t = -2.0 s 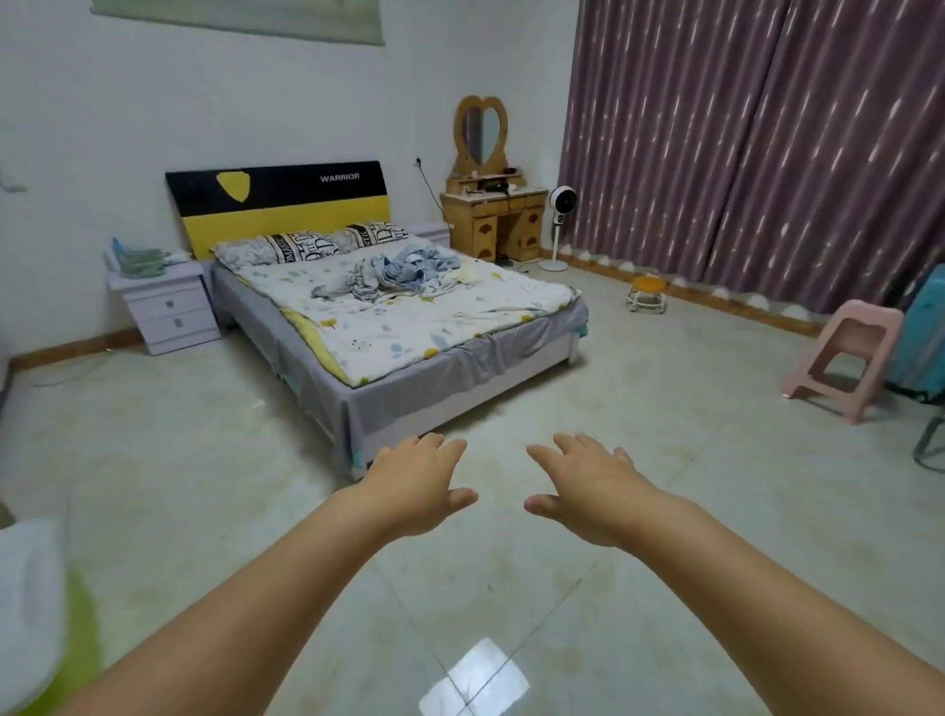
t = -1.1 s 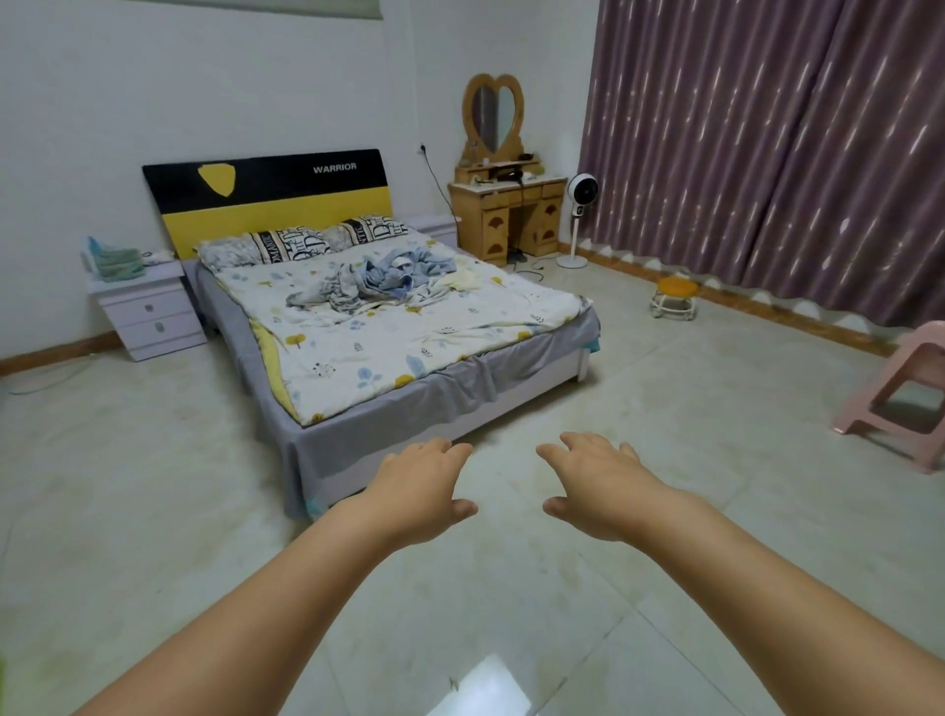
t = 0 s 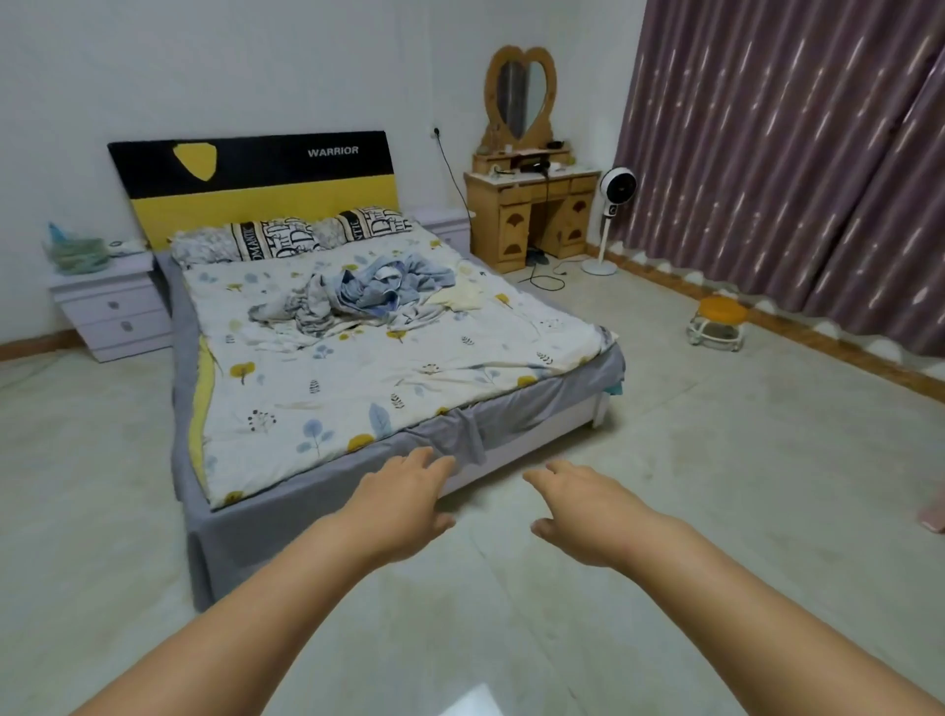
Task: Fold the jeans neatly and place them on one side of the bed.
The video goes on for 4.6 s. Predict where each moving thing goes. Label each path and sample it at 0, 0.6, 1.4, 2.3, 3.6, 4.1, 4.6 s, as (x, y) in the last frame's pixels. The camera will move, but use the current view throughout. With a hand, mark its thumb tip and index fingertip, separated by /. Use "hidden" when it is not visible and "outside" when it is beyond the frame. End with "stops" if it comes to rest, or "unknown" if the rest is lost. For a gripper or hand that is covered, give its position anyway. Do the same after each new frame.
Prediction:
left hand: (456, 511)/(457, 447) (542, 401)/(526, 371) (501, 304)/(488, 286) (440, 262)/(422, 254) (377, 270)/(373, 273) (354, 280)/(346, 275) (347, 281)/(347, 280)
right hand: (526, 516)/(525, 473) (593, 395)/(581, 373) (536, 295)/(526, 285) (454, 259)/(448, 256) (407, 261)/(402, 263) (376, 266)/(367, 258) (387, 274)/(382, 273)

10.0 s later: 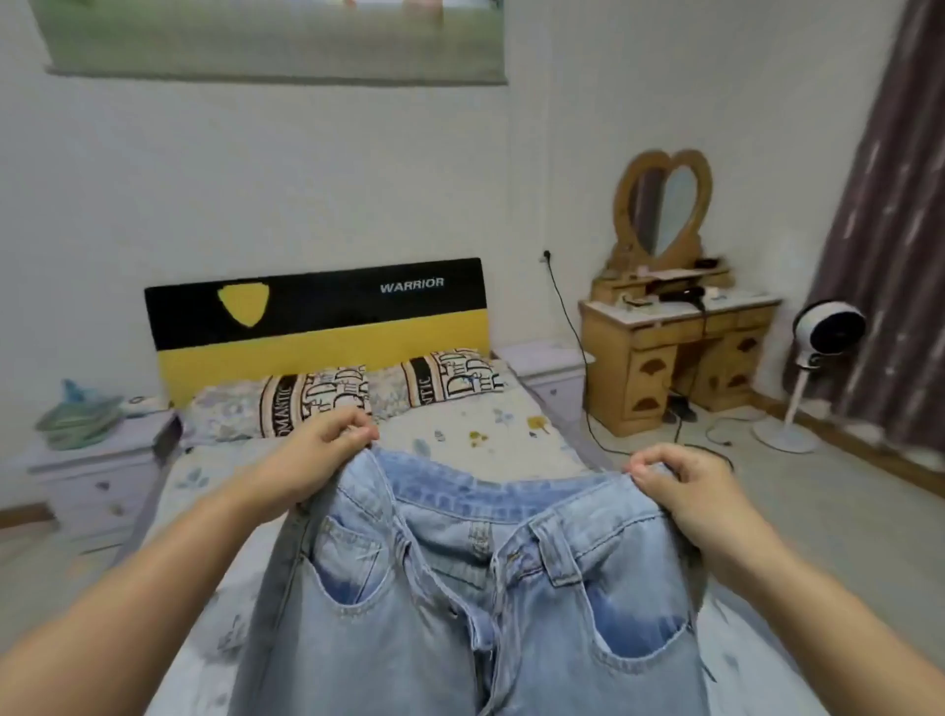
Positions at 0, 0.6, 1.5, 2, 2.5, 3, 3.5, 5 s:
light blue jeans: (480, 598) (604, 642) (655, 691) (650, 686) (640, 701) (629, 695) (604, 715) outside
left hand: (372, 430)/(377, 446) (552, 554)/(547, 534) (663, 645)/(683, 633) (675, 646)/(669, 635) (609, 618)/(598, 597) (637, 629)/(622, 604) (621, 654)/(606, 628) outside
right hand: (625, 470)/(619, 479) (718, 651)/(730, 639) (752, 672)/(742, 646) (721, 651)/(724, 652) (673, 647)/(680, 642) (661, 649)/(668, 617) (654, 648)/(655, 627) outside

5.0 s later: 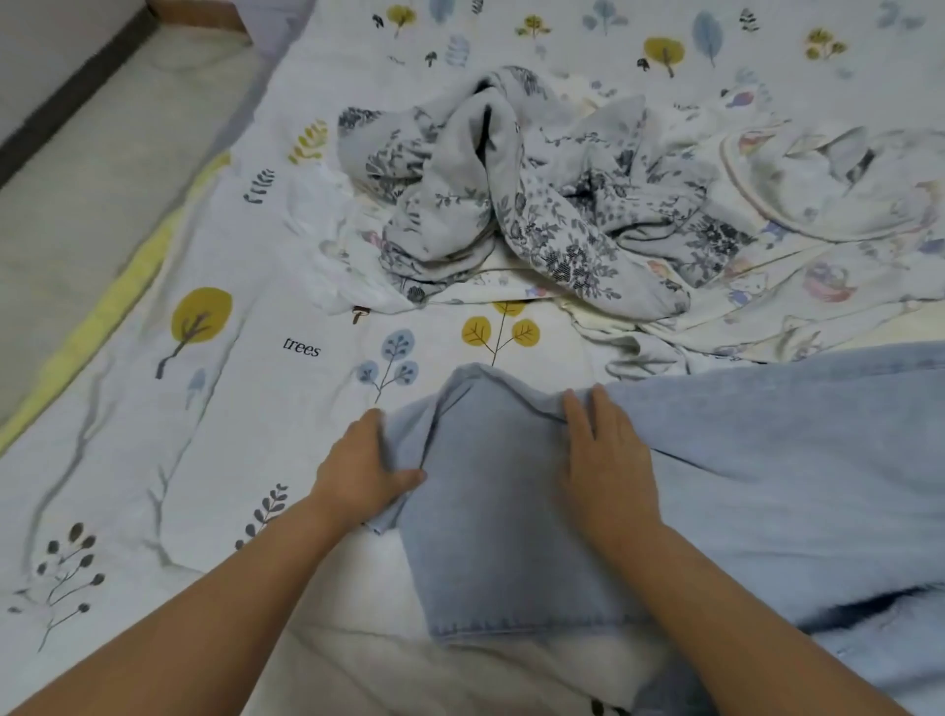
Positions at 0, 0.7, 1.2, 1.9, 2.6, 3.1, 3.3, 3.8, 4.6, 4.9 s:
light blue jeans: (709, 509) (603, 454) (618, 461) (594, 474) (527, 458) (606, 470) (657, 477) (742, 530) (892, 702) outside
left hand: (430, 471)/(384, 423) (326, 293)/(348, 330) (348, 398)/(352, 414) (261, 466)/(247, 488) (278, 368)/(269, 371) (391, 445)/(376, 399) (438, 476)/(436, 463) outside/(635, 713) outside outside
right hand: (574, 442)/(572, 380) (602, 300)/(616, 292) (495, 589)/(500, 520) (470, 548)/(478, 509) (558, 326)/(560, 310) (482, 444)/(489, 412) (529, 476)/(524, 467) outside/(626, 689) outside (931, 673)/outside

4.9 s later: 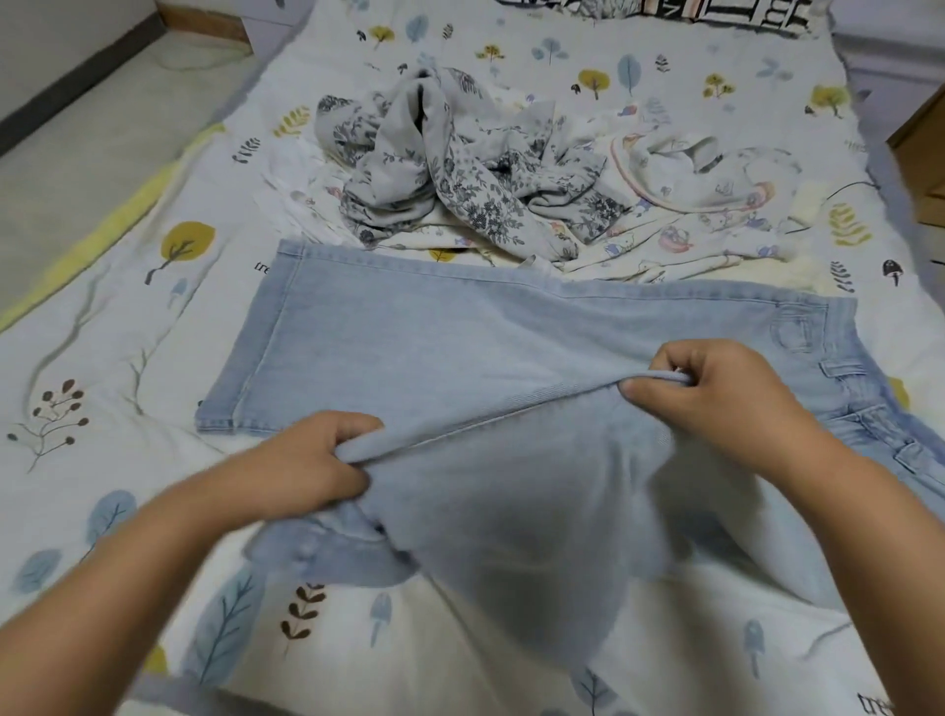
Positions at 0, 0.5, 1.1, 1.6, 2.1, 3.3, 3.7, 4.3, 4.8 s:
light blue jeans: (569, 421) (525, 411) (505, 407) (483, 424) (449, 439) (466, 420) (508, 426) (502, 430) (487, 422)
left hand: (363, 487)/(385, 475) (290, 405)/(262, 371) (251, 442)/(250, 437) (226, 545)/(232, 536) (278, 394)/(274, 368) (261, 400)/(250, 388) (245, 508)/(215, 487) (270, 478)/(249, 449) (434, 507)/(429, 469)
right hand: (616, 383)/(668, 408) (529, 390)/(547, 356) (386, 490)/(412, 450) (432, 406)/(440, 370) (438, 393)/(461, 388) (413, 420)/(420, 381) (449, 683)/(444, 588) (343, 667)/(377, 620) (516, 543)/(531, 497)

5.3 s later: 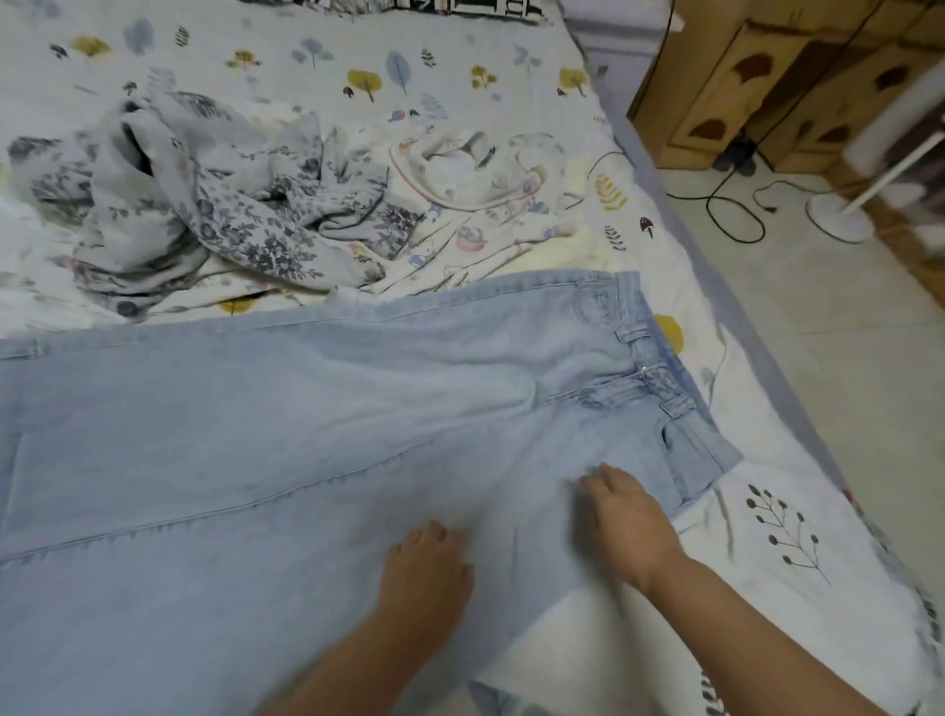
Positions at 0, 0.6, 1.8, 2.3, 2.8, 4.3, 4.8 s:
light blue jeans: (354, 465) (467, 445) (465, 361) (470, 362) (481, 362) (571, 406) (581, 406)
left hand: (468, 545)/(462, 527) (612, 536)/(600, 465) (485, 401)/(485, 386) (442, 294)/(439, 305) (466, 289)/(456, 297) (523, 342)/(507, 337) (551, 348)/(534, 347)
right hand: (595, 498)/(577, 465) (681, 477)/(647, 428) (644, 318)/(656, 310) (622, 291)/(634, 299) (616, 292)/(627, 313) (711, 344)/(715, 323) (747, 351)/(759, 351)

